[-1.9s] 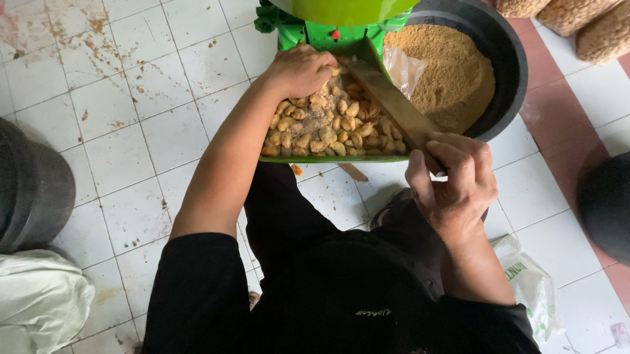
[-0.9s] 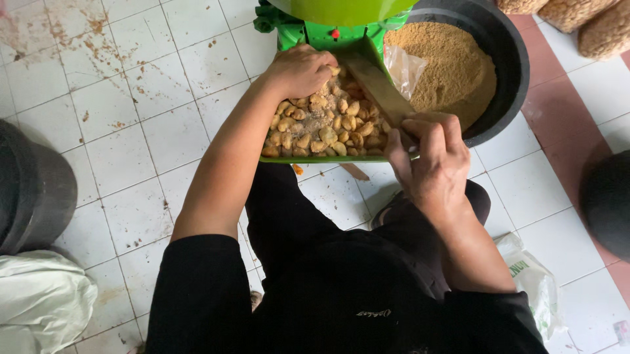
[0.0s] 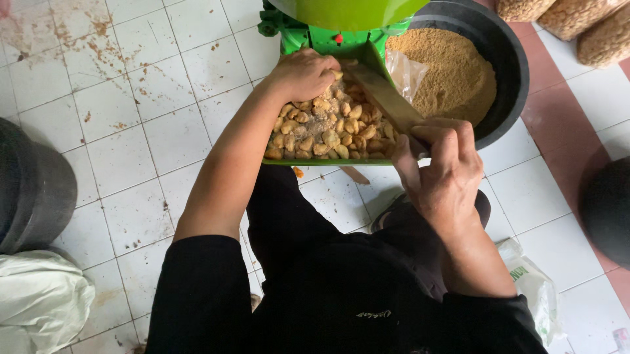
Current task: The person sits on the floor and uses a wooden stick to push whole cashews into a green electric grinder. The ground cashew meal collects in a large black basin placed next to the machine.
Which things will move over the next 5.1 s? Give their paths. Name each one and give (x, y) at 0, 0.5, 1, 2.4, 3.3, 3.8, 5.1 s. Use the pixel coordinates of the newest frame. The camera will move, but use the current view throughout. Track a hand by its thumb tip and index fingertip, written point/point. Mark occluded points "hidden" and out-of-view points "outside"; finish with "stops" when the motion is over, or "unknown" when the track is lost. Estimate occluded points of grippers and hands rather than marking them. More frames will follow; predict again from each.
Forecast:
flat wooden stick: (390, 103) (380, 101) (418, 126) (375, 102) (382, 105) (405, 121) (392, 118)
right hand: (399, 132)/(418, 125) (385, 136)/(404, 130) (448, 166)/(473, 165) (392, 150)/(403, 137) (398, 153)/(420, 134) (429, 161)/(450, 156) (406, 156)/(418, 143)

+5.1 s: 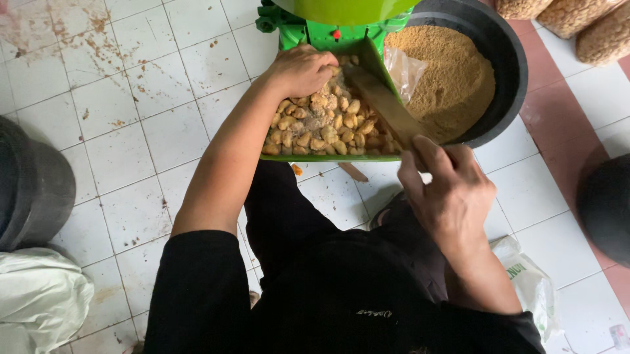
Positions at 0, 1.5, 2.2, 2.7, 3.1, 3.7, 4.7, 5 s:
flat wooden stick: (393, 114) (375, 103) (377, 102) (397, 116) (381, 104) (374, 101) (378, 102) (384, 105)
right hand: (407, 152)/(419, 138) (378, 151)/(388, 128) (372, 155)/(384, 129) (405, 169)/(415, 148) (382, 149)/(390, 126) (372, 145)/(379, 120) (376, 141)/(381, 118) (381, 158)/(391, 130)

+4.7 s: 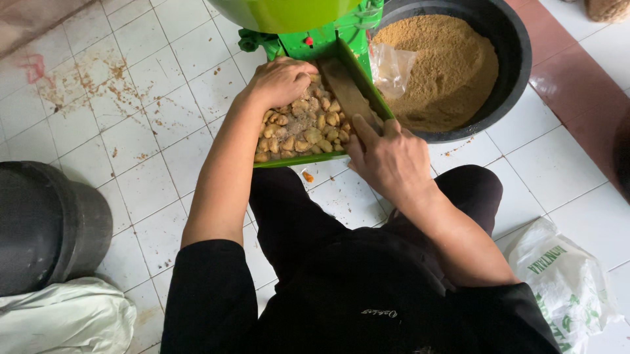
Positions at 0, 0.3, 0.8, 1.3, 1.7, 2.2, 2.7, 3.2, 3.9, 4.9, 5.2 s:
flat wooden stick: (350, 98) (355, 101) (377, 118) (376, 116) (354, 97) (382, 116) (355, 99) (387, 117) (353, 97) (360, 107) (355, 100)
right hand: (354, 137)/(357, 114) (361, 153)/(367, 124) (393, 166)/(394, 135) (391, 163)/(395, 133) (361, 138)/(364, 112) (394, 164)/(401, 133) (367, 141)/(373, 116) (406, 164)/(411, 133) (362, 138)/(369, 111) (368, 161)/(376, 128) (362, 155)/(375, 124)

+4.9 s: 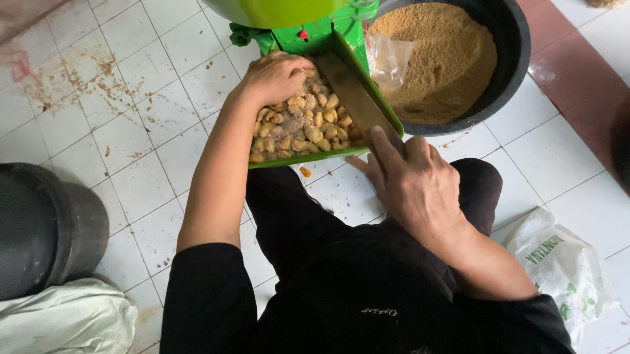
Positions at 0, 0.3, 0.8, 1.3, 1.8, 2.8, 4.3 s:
flat wooden stick: (358, 101) (353, 94) (366, 105) (389, 107) (350, 102) (379, 118) (354, 96)
right hand: (367, 158)/(375, 124) (361, 151)/(373, 118) (391, 150)/(403, 133) (417, 156)/(435, 123) (350, 160)/(388, 121) (383, 160)/(422, 137) (359, 139)/(386, 115)

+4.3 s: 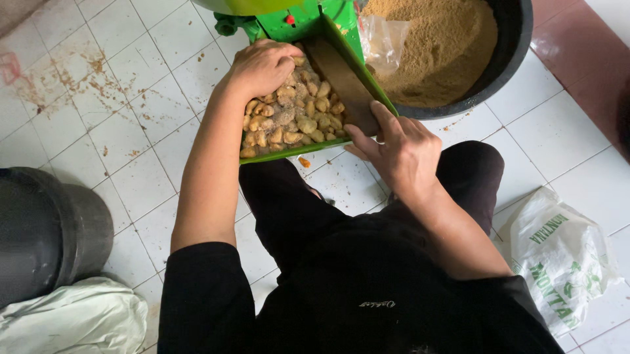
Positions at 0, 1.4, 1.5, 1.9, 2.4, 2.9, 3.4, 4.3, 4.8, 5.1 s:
flat wooden stick: (344, 85) (387, 107) (395, 112) (368, 100) (346, 90) (343, 89) (361, 100) (383, 38) (363, 87) (359, 101)
right hand: (352, 130)/(378, 103) (412, 137)/(454, 127) (413, 134)/(454, 126) (386, 131)/(418, 122) (356, 129)/(381, 107) (351, 137)/(379, 111) (383, 138)/(410, 122) (428, 0)/outside (398, 119)/(424, 113) (376, 128)/(403, 120)

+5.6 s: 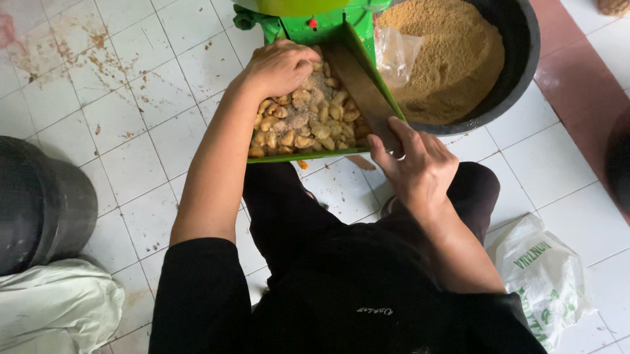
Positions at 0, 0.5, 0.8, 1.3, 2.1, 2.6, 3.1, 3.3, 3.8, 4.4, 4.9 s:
flat wooden stick: (364, 98) (442, 101) (385, 94) (381, 107) (406, 118) (470, 125) (520, 99) (504, 110) (498, 104) (429, 120) (361, 99)
left hand: (307, 62)/(316, 61) (307, 65)/(316, 60) (307, 64)/(316, 61) (307, 64)/(317, 62) (307, 60)/(317, 60) (305, 65)/(314, 61) (306, 67)/(312, 63) (306, 71)/(312, 65) (314, 77)/(317, 72) (312, 82)/(318, 73) (312, 88)/(318, 81)
right hand: (376, 138)/(400, 122) (498, 115)/(517, 108) (411, 125)/(437, 115) (399, 129)/(426, 128) (447, 154)/(469, 149) (613, 167)/(574, 154) (623, 146)/(584, 150) (591, 133)/(559, 145) (605, 130)/(572, 137) (503, 152)/(512, 146) (384, 133)/(412, 123)

